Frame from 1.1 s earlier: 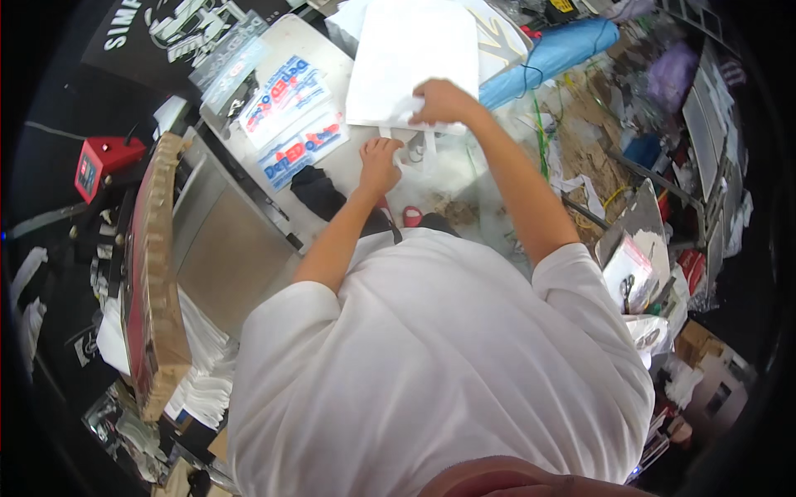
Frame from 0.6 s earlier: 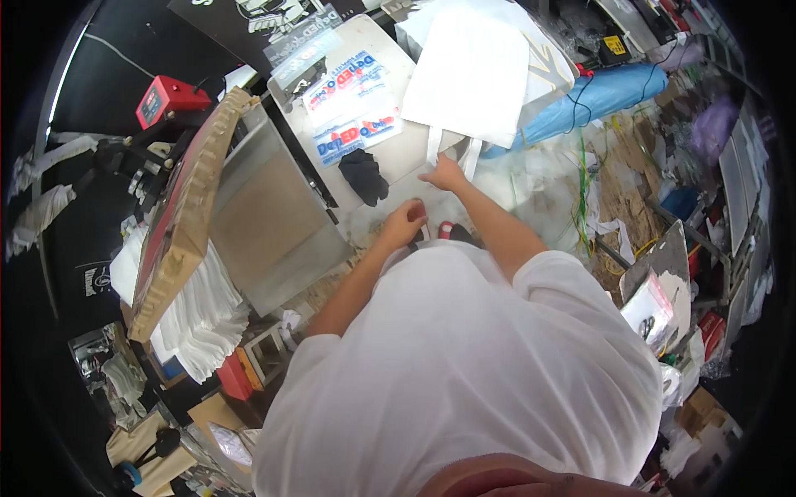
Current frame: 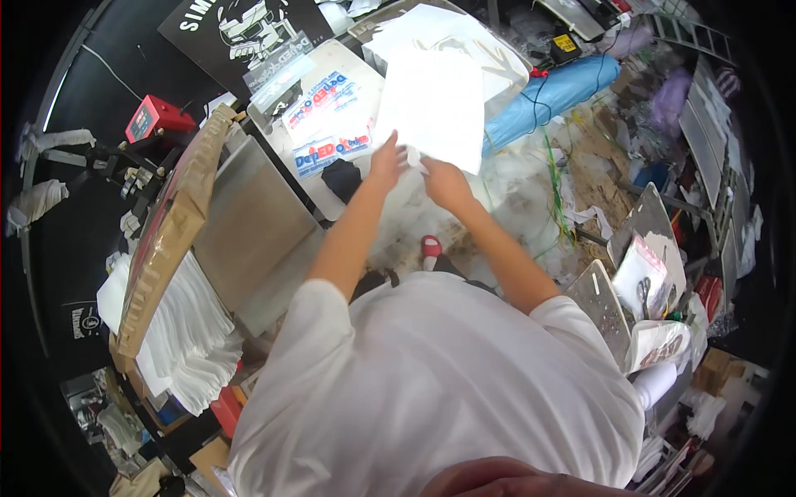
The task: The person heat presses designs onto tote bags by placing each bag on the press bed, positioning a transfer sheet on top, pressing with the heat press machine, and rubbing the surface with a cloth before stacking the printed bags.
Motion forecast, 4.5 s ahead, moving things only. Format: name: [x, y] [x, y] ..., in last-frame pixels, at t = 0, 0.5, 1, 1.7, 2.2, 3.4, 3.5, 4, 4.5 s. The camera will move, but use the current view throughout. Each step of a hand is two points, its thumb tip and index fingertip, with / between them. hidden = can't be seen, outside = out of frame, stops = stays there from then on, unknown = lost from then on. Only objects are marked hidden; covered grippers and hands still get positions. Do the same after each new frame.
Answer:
plain white tote bag: [430, 107] [374, 144] [277, 248] [274, 251] [270, 239] [258, 256] [263, 251] [261, 248] [263, 255]
stack of plain white tote bags: hidden [465, 138] [465, 138] [450, 78] [429, 80] stops
left hand: [388, 127]/[399, 136] [332, 188]/[331, 170] [256, 330]/[253, 322] [288, 313]/[295, 306] [281, 304]/[293, 295] [261, 304]/[258, 307] [264, 302]/[259, 306] [263, 300]/[260, 305] [266, 296]/[266, 299]
right hand: [421, 173]/[423, 164] [477, 198]/[463, 196] [360, 207]/[353, 201] [445, 115]/[444, 116] [405, 183]/[402, 187] [322, 291]/[324, 275] [320, 290]/[319, 269] [307, 276]/[297, 254] [332, 298]/[321, 292]

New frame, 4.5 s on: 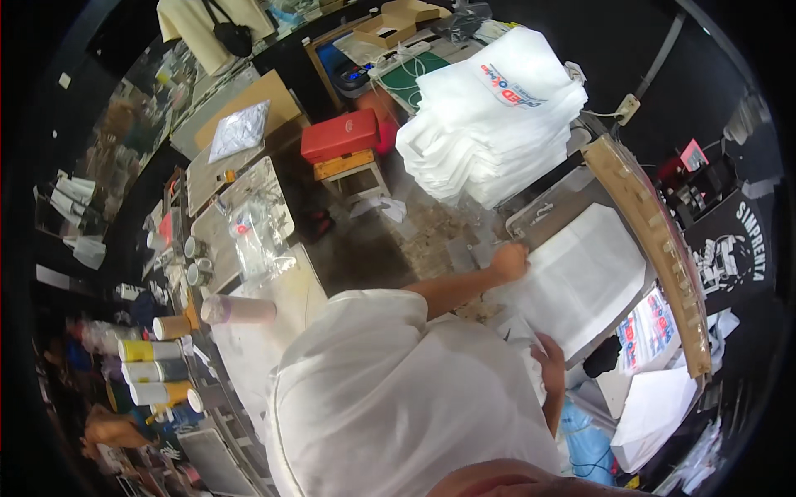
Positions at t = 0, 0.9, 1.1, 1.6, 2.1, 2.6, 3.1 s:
plain white tote bag: [576, 281] [594, 314] [604, 341] [578, 354] [565, 284] [573, 281] [577, 278]
left hand: [527, 263]/[522, 259] [560, 299]/[557, 298] [564, 298]/[558, 299] [576, 314]/[577, 308] [534, 256]/[528, 246] [548, 242]/[544, 232] [528, 249]/[527, 239]
right hand: [530, 349]/[533, 335] [603, 304]/[618, 292] [622, 357]/[633, 340] [595, 396]/[601, 388] [583, 325]/[590, 328] [592, 322]/[600, 327] [573, 338]/[583, 342]

